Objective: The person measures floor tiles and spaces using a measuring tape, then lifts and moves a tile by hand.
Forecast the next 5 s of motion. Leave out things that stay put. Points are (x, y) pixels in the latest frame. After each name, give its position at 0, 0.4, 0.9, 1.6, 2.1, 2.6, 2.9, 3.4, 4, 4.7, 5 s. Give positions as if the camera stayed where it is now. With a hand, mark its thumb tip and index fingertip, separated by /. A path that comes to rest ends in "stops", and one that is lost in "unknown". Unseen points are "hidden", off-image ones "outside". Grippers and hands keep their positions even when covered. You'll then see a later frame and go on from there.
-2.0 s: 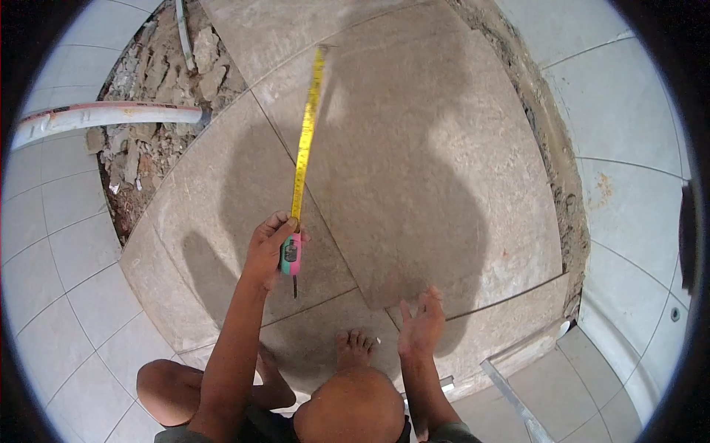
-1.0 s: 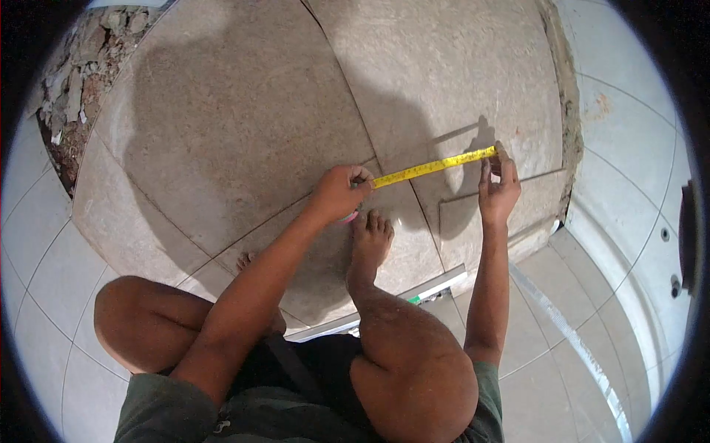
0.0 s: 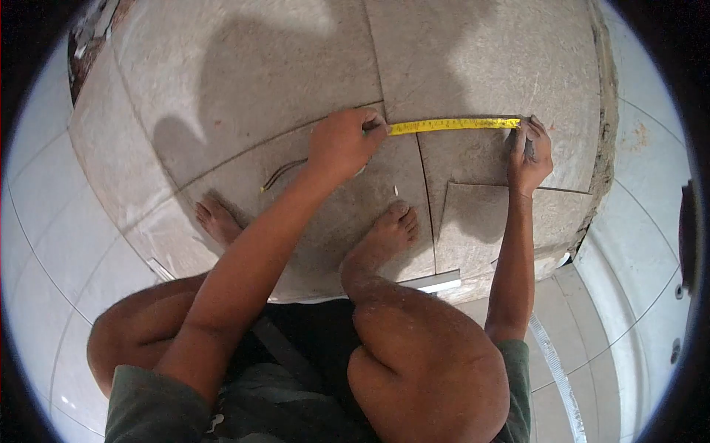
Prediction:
pink and green tape measure with yellow blade: (397, 128) (385, 131) (362, 175) (391, 119) (392, 121) stops
left hand: (385, 132)/(376, 128) (373, 135)/(362, 129) (378, 133)/(370, 123) (376, 123)/(371, 114) (379, 124)/(372, 113) stops

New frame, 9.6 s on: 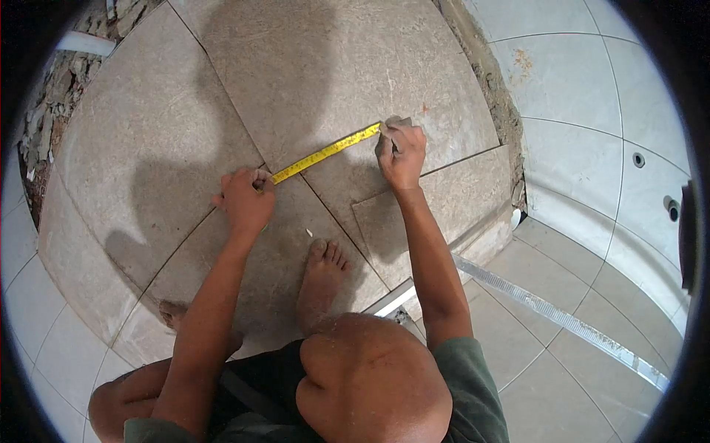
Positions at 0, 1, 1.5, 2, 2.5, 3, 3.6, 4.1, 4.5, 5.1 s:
pink and green tape measure with yellow blade: (281, 176) (279, 176) (280, 176) (281, 178) (258, 218) (268, 207) (278, 201) (213, 155) (181, 121) (176, 122)
left hand: (266, 184)/(264, 181) (269, 188)/(267, 184) (267, 189)/(264, 187) (270, 185)/(265, 182) (256, 188)/(256, 187) (253, 167)/(259, 174) (259, 165)/(267, 167) (197, 118)/(202, 120) (174, 88)/(178, 91) (175, 89)/(177, 91)
right hand: (386, 136)/(382, 128) (387, 140)/(383, 130) (385, 136)/(381, 128) (391, 154)/(389, 143) (416, 171)/(428, 161) (316, 197)/(319, 184) (289, 194)/(283, 178) (280, 137)/(286, 114) (275, 113)/(296, 80) (279, 114)/(294, 83)

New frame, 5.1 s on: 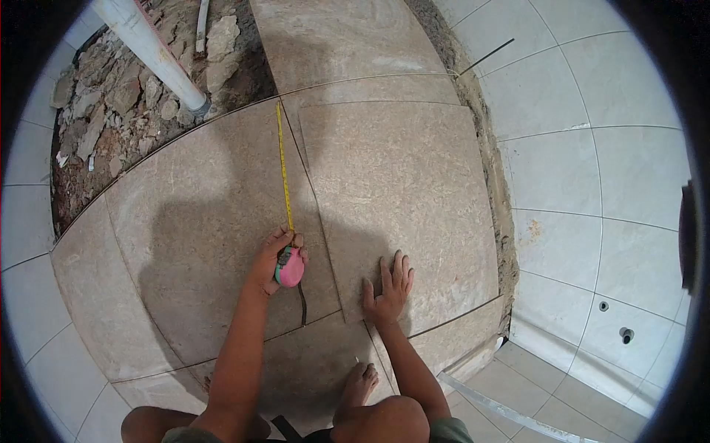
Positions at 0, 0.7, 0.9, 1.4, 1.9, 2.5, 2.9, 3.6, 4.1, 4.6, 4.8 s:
pink and green tape measure with yellow blade: (290, 267) (286, 279) (277, 279) (254, 215) (278, 140) (300, 111) (304, 112) stops
left hand: (291, 232)/(292, 234) (291, 242)/(295, 249) (284, 242)/(287, 249) (282, 183)/(283, 188) (306, 117)/(303, 120) (290, 113)/(286, 113) (295, 114)/(288, 117) (297, 117)/(290, 117) (296, 113)/(292, 111) (294, 116)/(290, 117) (295, 117)/(291, 118)
right hand: (366, 280)/(383, 258) (365, 285)/(383, 254) (368, 289)/(383, 252) (388, 170)/(403, 147) (404, 111)/(404, 99) stops

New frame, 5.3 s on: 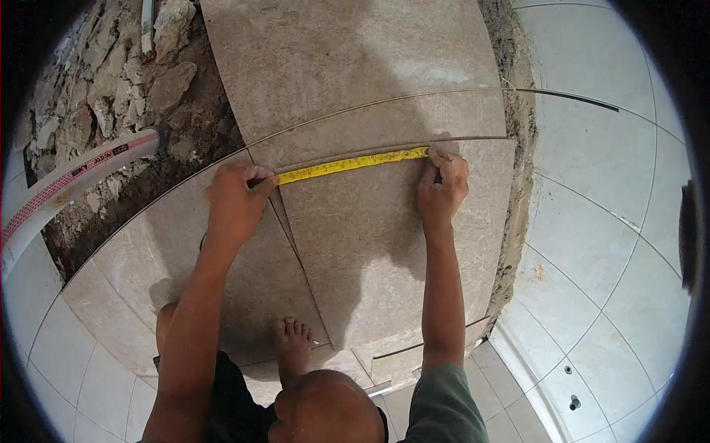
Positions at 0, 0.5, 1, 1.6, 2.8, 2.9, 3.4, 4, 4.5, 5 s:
pink and green tape measure with yellow blade: (285, 178) (264, 220) (264, 222) (267, 225) (268, 226) (272, 229) (264, 231) (278, 274) (294, 375) (324, 414)
left hand: (270, 181)/(265, 177) (269, 179)/(264, 175) (271, 179)/(267, 177) (274, 186)/(267, 181) (272, 183)/(269, 178) (273, 180)/(269, 176) (259, 180)/(257, 178) (255, 220)/(261, 222) (280, 322)/(284, 321) (311, 387)/(309, 379)
right hand: (431, 161)/(430, 152) (432, 166)/(431, 158) (433, 166)/(431, 159) (434, 158)/(433, 151) (433, 156)/(432, 147) (434, 152)/(434, 141) (396, 257)/(408, 247) (400, 260)/(413, 254) (375, 298)/(388, 288) (289, 392)/(307, 344)

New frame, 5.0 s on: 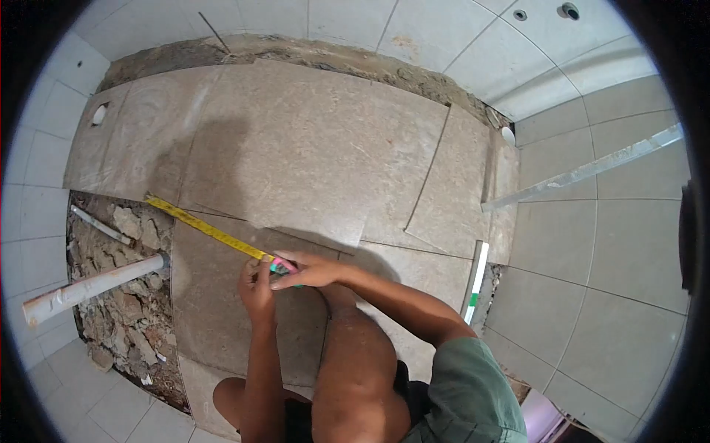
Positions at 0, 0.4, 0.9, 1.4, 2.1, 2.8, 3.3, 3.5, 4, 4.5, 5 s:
pink and green tape measure with yellow blade: (283, 268) (301, 275) (302, 271) (392, 262) stops
large beige floor tile: (311, 150) (311, 150) (311, 150) (311, 150) (309, 145) (308, 150) (309, 148) (308, 149) (306, 90) outside (186, 109)
left hand: (263, 259)/(267, 259) (281, 268)/(284, 263) (288, 270)/(287, 258) (244, 230)/(231, 226) (216, 178)/(192, 175) (191, 157)/(193, 173) (194, 164)/(198, 180) (190, 179)/(195, 195) (160, 233)/(175, 252) unknown
right hand: (276, 288)/(271, 249) (291, 294)/(284, 267) (294, 290)/(288, 259) (386, 270)/(393, 242) (340, 222)/(368, 215) (369, 193)/(372, 204) (375, 191)/(370, 196) (383, 203)/(380, 210) (436, 179)/(438, 178) (512, 188)/(500, 164) (540, 187)/(620, 132)

